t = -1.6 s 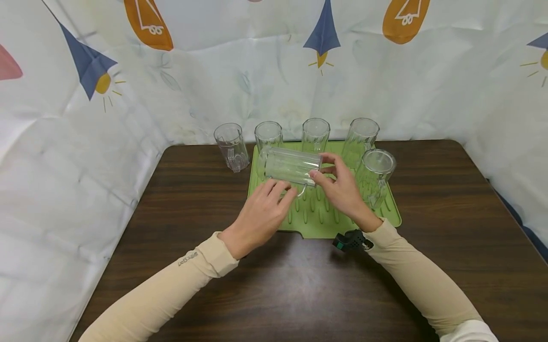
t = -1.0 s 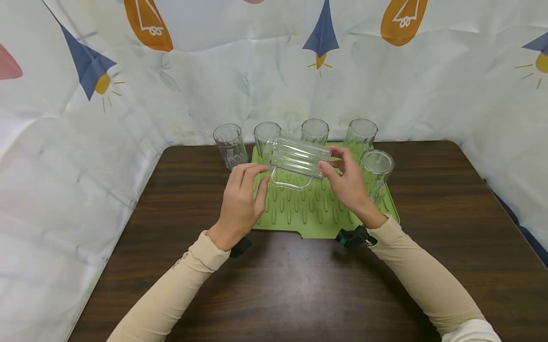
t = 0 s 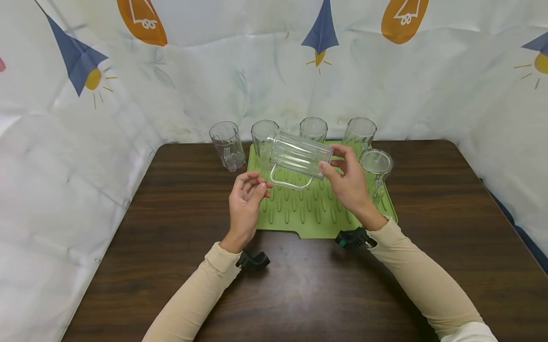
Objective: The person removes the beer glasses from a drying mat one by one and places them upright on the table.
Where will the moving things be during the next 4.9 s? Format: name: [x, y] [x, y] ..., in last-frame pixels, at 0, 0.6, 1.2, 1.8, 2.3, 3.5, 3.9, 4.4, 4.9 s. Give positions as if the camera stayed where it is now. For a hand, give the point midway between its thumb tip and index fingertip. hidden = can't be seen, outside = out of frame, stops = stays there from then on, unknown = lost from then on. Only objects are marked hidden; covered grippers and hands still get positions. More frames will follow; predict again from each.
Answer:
clear glass beer mug: [300, 154] [297, 154] [294, 155] [291, 155] [290, 154] [268, 136] [256, 129] [236, 116] [212, 109]
left hand: [254, 180] [260, 181] [260, 179] [264, 181] [261, 181] [239, 167] [227, 160] [206, 148] [183, 139]
right hand: [318, 155] [315, 157] [311, 157] [310, 157] [308, 156] [320, 144] [336, 140] [364, 141] [386, 152]

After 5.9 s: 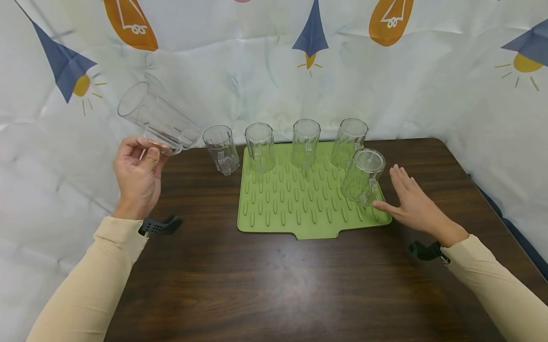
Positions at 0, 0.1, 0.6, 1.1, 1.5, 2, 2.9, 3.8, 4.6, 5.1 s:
clear glass beer mug: [160, 119] [159, 121] [163, 134] [172, 145] [178, 148] [188, 150] [196, 154] [197, 154] stops
left hand: [141, 144] [141, 146] [149, 155] [158, 163] [165, 164] [174, 168] [183, 172] [183, 172] [169, 161] [186, 150]
right hand: [378, 187] [376, 190] [367, 202] [363, 207] [363, 207] unknown

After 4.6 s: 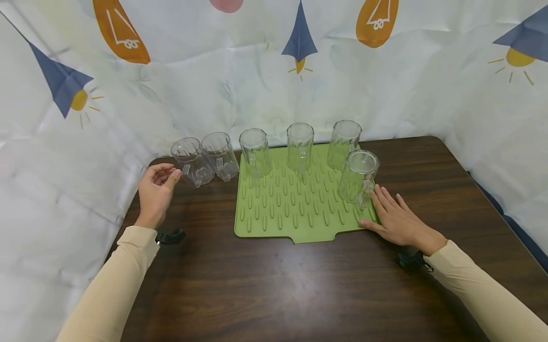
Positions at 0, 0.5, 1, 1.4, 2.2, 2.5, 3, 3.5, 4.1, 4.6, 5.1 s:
left hand: [165, 168] [180, 157] [216, 154] [246, 156] [299, 175] [315, 183] [332, 193] [346, 200] [355, 204] [360, 204] [364, 202]

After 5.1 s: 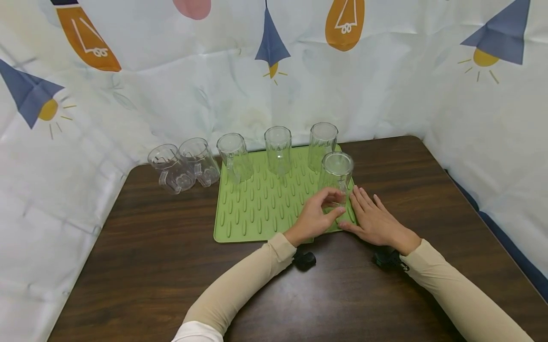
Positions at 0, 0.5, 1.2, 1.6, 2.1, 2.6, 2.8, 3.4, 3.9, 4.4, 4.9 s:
clear glass beer mug: [336, 178] [336, 177] [335, 178] [331, 177] [327, 177] [320, 178] [316, 177] [302, 176] [292, 172] [288, 172] [282, 174]
left hand: [339, 203] [337, 203] [328, 202] [321, 202] [314, 202] [305, 203] [301, 203] [284, 202] [267, 199] [259, 202] [255, 205]

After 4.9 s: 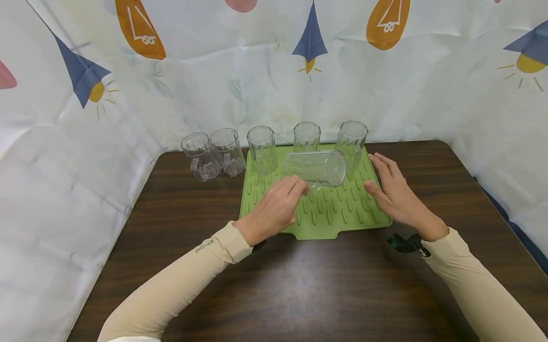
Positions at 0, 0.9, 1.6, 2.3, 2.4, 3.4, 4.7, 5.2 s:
left hand: [287, 196] [291, 198] [299, 202] [299, 204] [299, 205] [298, 198] [275, 192] [281, 192]
right hand: [361, 167] [345, 163] [330, 168] [324, 172] [324, 172] [329, 170] [338, 160] [335, 161]

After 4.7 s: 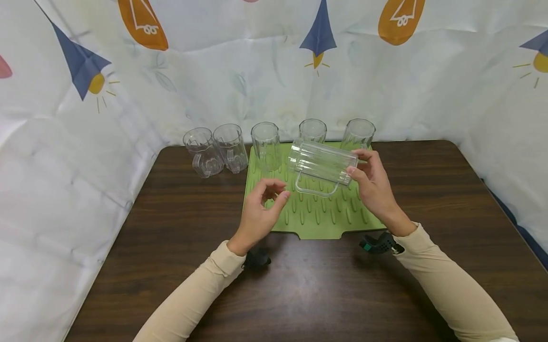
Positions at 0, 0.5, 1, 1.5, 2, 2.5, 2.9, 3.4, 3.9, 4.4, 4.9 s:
clear glass beer mug: [324, 162] [321, 163] [320, 160] [321, 156] [321, 154] [317, 152] [309, 146] [293, 131] [265, 117] [236, 110] [196, 105]
left hand: [280, 192] [286, 192] [289, 186] [289, 179] [292, 179] [289, 176] [281, 171] [264, 159] [237, 148] [207, 142] [168, 134]
right hand: [346, 160] [342, 161] [341, 159] [342, 157] [342, 154] [340, 152] [346, 146] [359, 147] [366, 162] [368, 185] [371, 203]

